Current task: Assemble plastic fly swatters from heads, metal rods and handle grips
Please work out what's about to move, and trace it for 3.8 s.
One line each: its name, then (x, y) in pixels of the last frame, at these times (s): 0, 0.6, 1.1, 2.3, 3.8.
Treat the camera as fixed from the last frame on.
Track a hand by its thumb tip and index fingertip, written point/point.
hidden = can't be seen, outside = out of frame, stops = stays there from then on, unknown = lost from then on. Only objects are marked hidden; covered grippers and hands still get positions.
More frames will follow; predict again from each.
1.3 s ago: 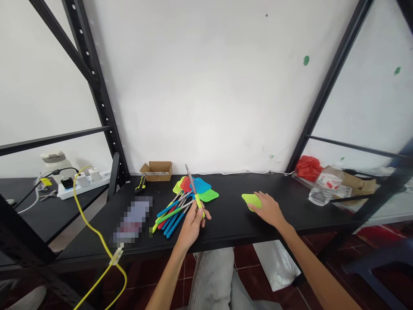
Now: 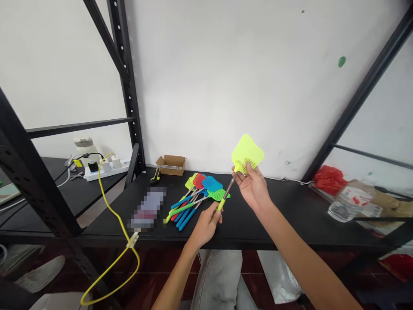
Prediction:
neon yellow fly swatter head: (247, 153) (251, 154) (246, 154) (219, 180) (246, 184)
telescopic metal rod with yellow grip: (224, 199) (225, 200) (225, 200) (215, 209) (251, 223)
green fly swatter: (196, 202) (196, 202) (196, 202) (209, 200) (240, 204)
bunch of colorful fly swatters: (191, 200) (191, 200) (191, 200) (198, 193) (217, 199)
left hand: (221, 210)/(224, 215) (221, 212)/(224, 217) (221, 214)/(224, 220) (200, 211)/(195, 203) (227, 223)/(221, 205)
right hand: (247, 163)/(246, 161) (251, 164)/(251, 161) (246, 164)/(246, 161) (213, 201)/(215, 197) (236, 209)/(234, 195)

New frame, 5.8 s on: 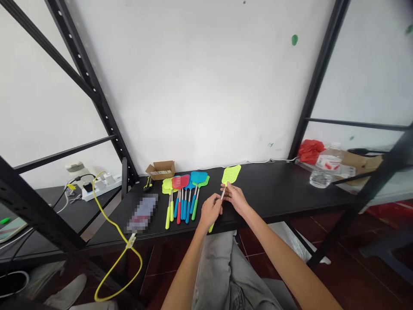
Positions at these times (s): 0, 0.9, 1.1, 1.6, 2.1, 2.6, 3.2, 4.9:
neon yellow fly swatter head: (231, 175) (231, 180) (232, 178) (228, 179) (230, 176) (237, 168) (251, 168) (285, 164)
telescopic metal rod with yellow grip: (217, 209) (218, 219) (217, 220) (219, 224) (217, 223) (218, 221) (221, 222) (188, 230)
left hand: (221, 200)/(224, 204) (226, 199)/(225, 211) (226, 199)/(225, 213) (226, 197)/(227, 210) (225, 198)/(225, 213) (226, 205)/(223, 220) (226, 219)/(219, 234) (166, 248)/(164, 253)
right hand: (227, 183)/(222, 187) (225, 188)/(224, 195) (226, 188)/(224, 194) (224, 190)/(222, 196) (225, 184)/(224, 191) (229, 173)/(230, 180) (242, 171)/(243, 177) (273, 166)/(272, 169)

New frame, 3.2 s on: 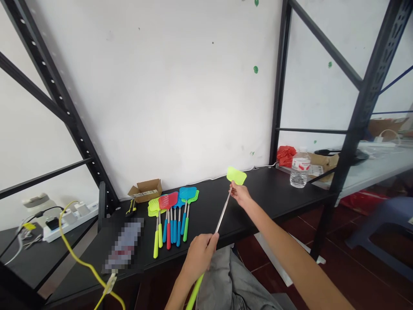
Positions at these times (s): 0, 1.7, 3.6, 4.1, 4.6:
neon yellow fly swatter head: (236, 177) (265, 170) (272, 164) (272, 166) (263, 175)
telescopic metal rod with yellow grip: (214, 238) (179, 253) (191, 246) (192, 248) (174, 224)
left hand: (218, 232)/(212, 251) (155, 282)/(153, 289) unknown
right hand: (229, 181)/(231, 186) (256, 173)/(256, 176) (265, 171)/(264, 169) (266, 173)/(264, 171) (238, 185)/(237, 188)

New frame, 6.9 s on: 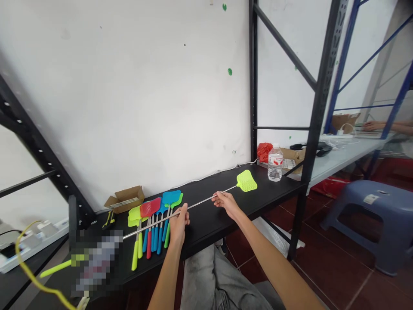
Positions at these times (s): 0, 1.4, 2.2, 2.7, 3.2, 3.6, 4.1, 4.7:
neon yellow fly swatter head: (247, 181) (256, 184) (252, 192) (245, 192) (242, 192) (243, 191) (249, 194) (240, 194)
telescopic metal rod with yellow grip: (150, 226) (157, 229) (157, 229) (159, 227) (159, 227) (159, 228) (166, 226) (167, 226)
left hand: (189, 205)/(187, 214) (163, 213)/(173, 222) (168, 213)/(174, 225) (175, 210)/(179, 224) (177, 210)/(180, 224) (174, 211)/(178, 225) (171, 214)/(177, 225) (186, 210)/(187, 224)
right hand: (218, 191)/(215, 195) (241, 185)/(231, 188) (243, 186)/(232, 185) (232, 186)/(218, 188) (228, 187)/(215, 190) (231, 187)/(222, 187) (241, 188)/(230, 188) (227, 188)/(216, 193)

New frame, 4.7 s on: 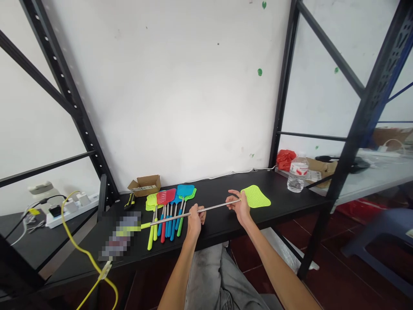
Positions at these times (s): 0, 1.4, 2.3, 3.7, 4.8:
neon yellow fly swatter head: (256, 197) (276, 191) (243, 188) (246, 191) (224, 199)
telescopic metal rod with yellow grip: (181, 215) (210, 207) (196, 208) (197, 209) (189, 214)
left hand: (199, 204)/(199, 217) (195, 204)/(195, 216) (192, 205)/(191, 217) (193, 206)/(194, 217) (195, 204)/(196, 217)
right hand: (242, 190)/(230, 192) (262, 184)/(252, 186) (252, 188)/(248, 189) (248, 192)/(248, 190) (222, 199)/(222, 198)

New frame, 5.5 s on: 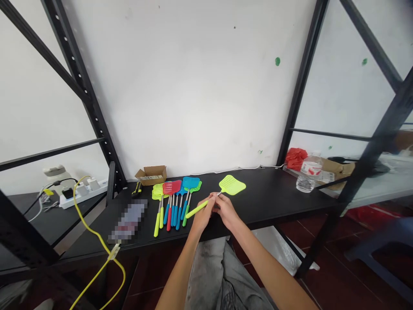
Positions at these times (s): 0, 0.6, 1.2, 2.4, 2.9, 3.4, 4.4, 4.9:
neon yellow fly swatter head: (232, 185) (244, 175) (241, 180) (244, 182) stops
telescopic metal rod with yellow grip: (204, 204) (263, 193) (264, 201) stops
green fly swatter: (188, 202) (188, 202) (189, 200) (218, 205) (215, 210) (218, 210) (213, 216) (218, 213)
left hand: (214, 199)/(214, 205) (216, 201)/(214, 210) (198, 203)/(194, 198) (219, 201)/(219, 202) (218, 198)/(220, 209) (221, 202)/(222, 214) (217, 210)/(216, 223) (218, 214)/(212, 229)
right hand: (213, 193)/(211, 195) (251, 188)/(253, 189) (244, 189)/(243, 184) (216, 187)/(215, 192) (215, 194)/(216, 200) (221, 187)/(221, 194) (214, 200)/(213, 209) (229, 178)/(229, 184)

